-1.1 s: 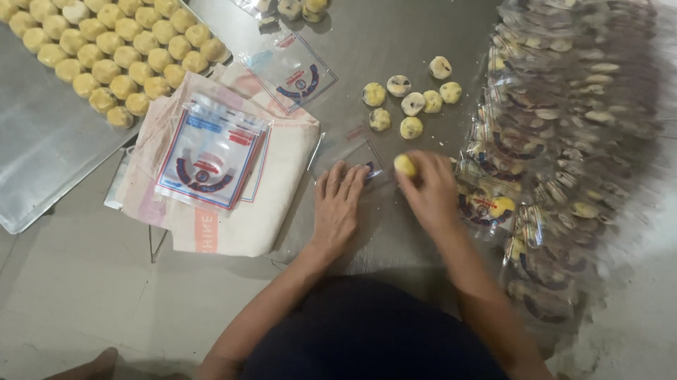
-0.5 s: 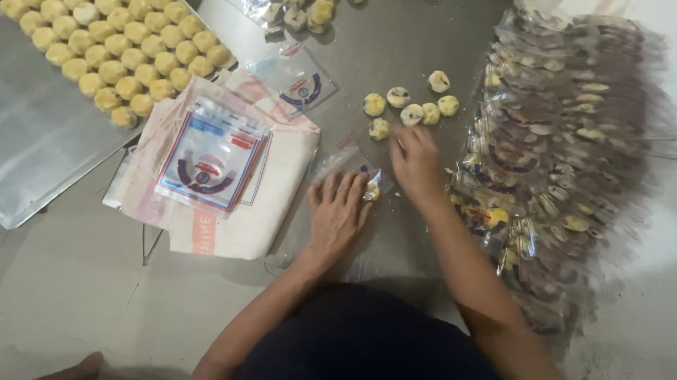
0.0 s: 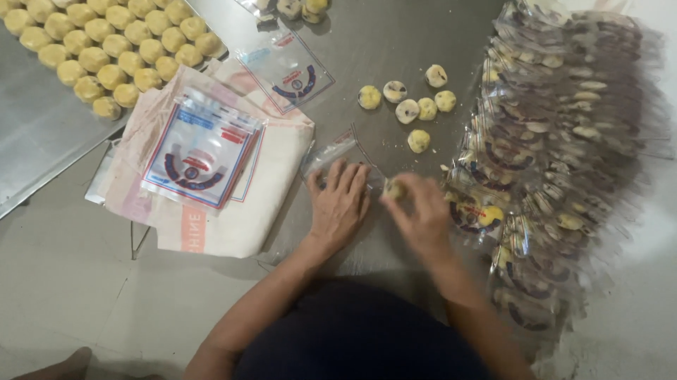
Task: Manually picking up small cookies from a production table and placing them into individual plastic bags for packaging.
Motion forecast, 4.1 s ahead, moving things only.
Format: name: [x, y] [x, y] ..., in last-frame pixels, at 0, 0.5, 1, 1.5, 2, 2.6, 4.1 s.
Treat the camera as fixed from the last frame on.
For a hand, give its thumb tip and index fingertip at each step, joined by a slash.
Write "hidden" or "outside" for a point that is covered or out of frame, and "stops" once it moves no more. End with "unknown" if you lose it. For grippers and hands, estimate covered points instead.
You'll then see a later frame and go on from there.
small round yellow cookie: [396, 189] [376, 185] [371, 180] [368, 185] [368, 188] hidden [366, 171]
left hand: [366, 191]/[368, 166] [361, 192]/[366, 174] [361, 190]/[366, 168] [358, 191]/[364, 166] [357, 188]/[364, 167] [359, 187]/[367, 173] [335, 196]/[331, 169]
right hand: [383, 197]/[395, 178] [383, 192]/[386, 171] [377, 189]/[380, 164] [366, 196]/[371, 162] [368, 197]/[369, 174] [376, 187]/[381, 171] [376, 192]/[375, 189]

